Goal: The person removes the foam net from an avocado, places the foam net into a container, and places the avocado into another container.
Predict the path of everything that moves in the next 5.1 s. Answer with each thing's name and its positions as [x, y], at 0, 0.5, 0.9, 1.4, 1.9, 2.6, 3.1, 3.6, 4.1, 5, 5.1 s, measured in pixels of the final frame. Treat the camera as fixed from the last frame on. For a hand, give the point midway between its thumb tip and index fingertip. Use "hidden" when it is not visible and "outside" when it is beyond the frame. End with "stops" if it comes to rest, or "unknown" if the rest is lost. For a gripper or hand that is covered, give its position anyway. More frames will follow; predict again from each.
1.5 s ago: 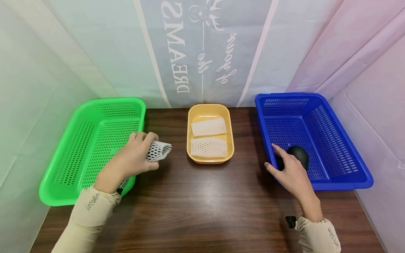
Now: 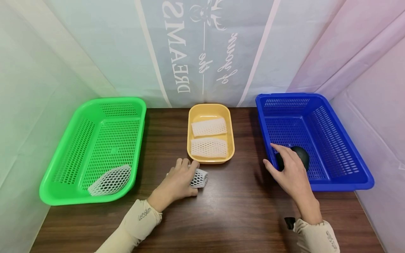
white foam net: [199, 179] [209, 182] [210, 184] [208, 182] [206, 178] stops
dark green avocado: [195, 179] [205, 182] [206, 184] [205, 182] [204, 178] [205, 178] [207, 178] [209, 178] [212, 180] [220, 181] [223, 181]
left hand: [199, 181] [209, 185] [213, 186] [211, 184] [204, 180] [203, 179] [203, 179] [203, 179] [203, 180] [201, 178] [201, 177]
right hand: [272, 154] [272, 154] [272, 155] [272, 155] [270, 154] [240, 171] [225, 180] [222, 181] stops

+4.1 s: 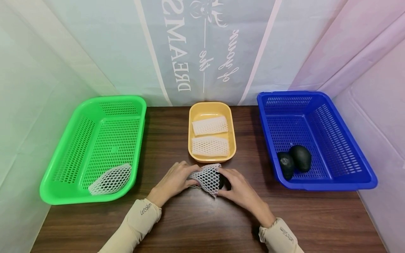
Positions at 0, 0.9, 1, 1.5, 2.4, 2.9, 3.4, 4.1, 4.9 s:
white foam net: [206, 179] [207, 179] [207, 178] [204, 171] [197, 160] [198, 152] [203, 143] [210, 131] [213, 132]
dark green avocado: [213, 179] [220, 181] [224, 180] [231, 173] [259, 156] [285, 151] [310, 147] [324, 152] [324, 155]
left hand: [203, 180] [202, 177] [201, 176] [197, 171] [191, 157] [191, 151] [196, 142] [205, 130] [211, 131]
right hand: [220, 182] [221, 182] [222, 181] [232, 173] [264, 157] [291, 150] [319, 147] [333, 152] [333, 157]

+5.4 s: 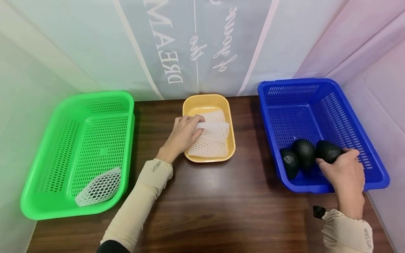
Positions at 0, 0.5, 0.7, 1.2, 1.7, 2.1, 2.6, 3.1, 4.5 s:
dark green avocado: [330, 153] [325, 155] [324, 156] [323, 157] [323, 157] [323, 157] [324, 157] [327, 155] [331, 161]
left hand: [206, 125] [209, 122] [208, 121] [208, 120] [205, 119] [204, 120] [201, 120] [196, 122] [167, 125]
right hand: [341, 156] [339, 161] [338, 162] [337, 164] [338, 163] [336, 163] [335, 157] [328, 147] [277, 147]

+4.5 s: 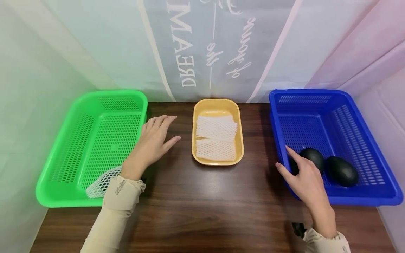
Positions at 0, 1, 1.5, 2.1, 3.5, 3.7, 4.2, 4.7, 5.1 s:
white foam net: [102, 183] [102, 183] [102, 183] [102, 183] [102, 183] [109, 182] stops
left hand: [179, 127] [171, 130] [157, 131] [140, 135] [124, 170] [122, 173] [121, 178] stops

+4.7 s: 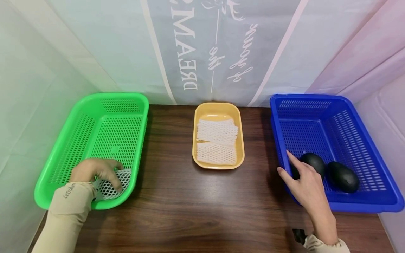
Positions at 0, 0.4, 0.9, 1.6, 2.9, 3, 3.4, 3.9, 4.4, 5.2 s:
white foam net: [113, 185] [112, 185] [112, 183] [115, 164] [121, 143] [123, 144] [135, 143] [146, 146] [159, 152] [179, 165]
dark green avocado: [111, 186] [111, 185] [110, 184] [115, 163] [117, 144] [120, 144] [130, 144] [142, 147] [155, 152] [177, 166]
left hand: [122, 180] [122, 181] [121, 178] [120, 164] [123, 147] [126, 146] [134, 144] [143, 148] [157, 153] [178, 165]

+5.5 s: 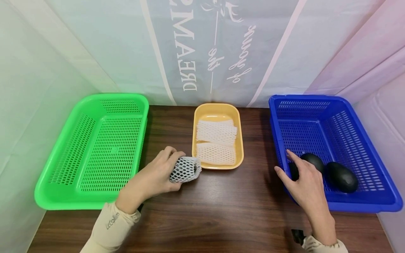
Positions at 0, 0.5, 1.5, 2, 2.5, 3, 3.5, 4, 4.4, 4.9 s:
white foam net: [185, 169] [194, 180] [209, 190] [212, 190] [212, 190] [208, 190] stops
dark green avocado: [182, 170] [191, 180] [206, 190] [210, 190] [210, 190] [209, 190] [210, 190] [210, 188] stops
left hand: [184, 171] [195, 182] [210, 190] [214, 191] [215, 192] [211, 192] stops
right hand: [286, 160] [286, 160] [285, 162] [285, 161] [285, 161] [285, 162] [267, 167] [233, 191] [225, 191] [221, 192]

